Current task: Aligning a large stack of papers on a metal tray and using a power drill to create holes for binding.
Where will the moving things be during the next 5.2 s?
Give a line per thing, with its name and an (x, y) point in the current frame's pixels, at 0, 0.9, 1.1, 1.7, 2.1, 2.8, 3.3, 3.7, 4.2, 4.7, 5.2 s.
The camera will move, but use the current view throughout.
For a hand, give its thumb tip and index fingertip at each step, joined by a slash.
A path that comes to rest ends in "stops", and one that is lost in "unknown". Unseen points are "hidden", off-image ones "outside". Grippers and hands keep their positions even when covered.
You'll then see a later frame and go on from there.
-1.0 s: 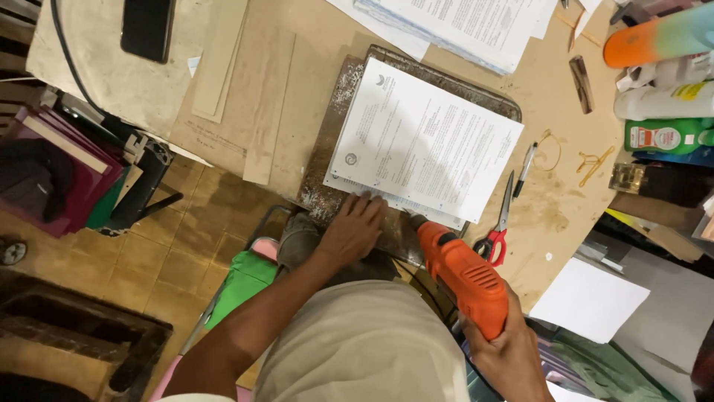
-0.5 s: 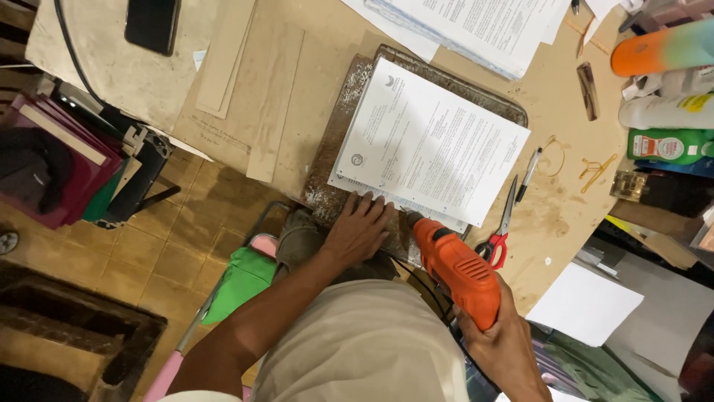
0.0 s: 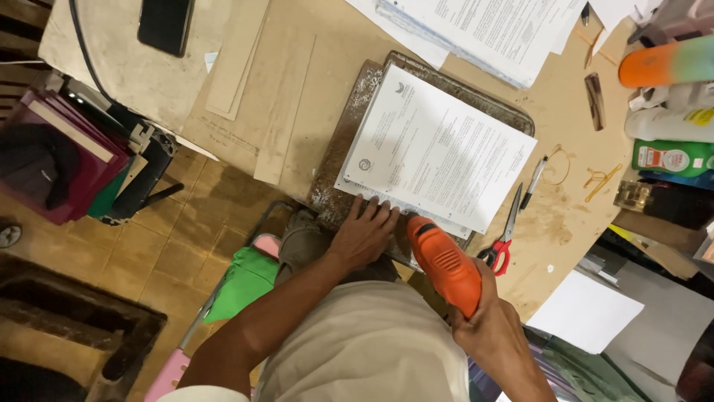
orange power drill: (444, 264) (421, 264) (417, 259) (400, 260) (377, 246) (364, 233) (344, 224) (344, 230) (545, 284) (570, 254) (575, 263)
left hand: (391, 235)/(397, 209) (365, 232)/(363, 199) (364, 230)/(363, 198) (363, 230)/(361, 198) (361, 232)/(364, 202) (362, 234)/(366, 202) (364, 232)/(369, 204) (356, 232)/(363, 211) (352, 227)/(357, 196) (376, 157)/(354, 152) (380, 163)/(354, 155)
right hand: (460, 316)/(470, 259) (436, 313)/(448, 257) (430, 307)/(446, 252) (420, 310)/(437, 250) (400, 296)/(412, 236) (389, 286)/(400, 225) (374, 274)/(384, 216) (373, 279)/(378, 222) (546, 306)/(525, 298) (564, 266)/(536, 260) (504, 236)/(501, 227)

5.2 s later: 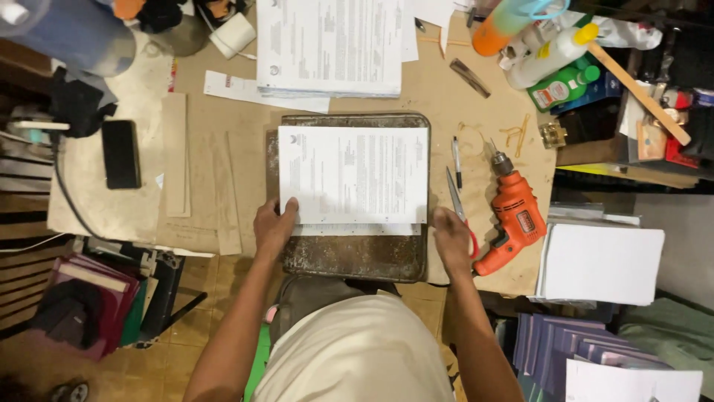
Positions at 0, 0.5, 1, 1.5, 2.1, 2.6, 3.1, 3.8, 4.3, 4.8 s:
stack of printed papers: (354, 178) (356, 176) (357, 175) (367, 183) (364, 189) (358, 190) (361, 190) (361, 189) (360, 193) (360, 196)
left hand: (295, 200)/(281, 204) (291, 200)/(286, 203) (290, 200)/(285, 201) (293, 197)/(285, 200) (294, 195)/(286, 199) (293, 193)/(282, 198) (299, 190)/(286, 198) (301, 192)/(291, 198) (301, 193)/(290, 198) (315, 209)/(306, 188)
right hand: (437, 216)/(437, 211) (409, 201)/(424, 207) (399, 187)/(418, 177) (410, 197)/(418, 181) (408, 201)/(415, 185) (406, 203)/(414, 190) (403, 202)/(417, 191) (411, 201)/(421, 189) (413, 202)/(425, 193) (410, 199)/(416, 195)

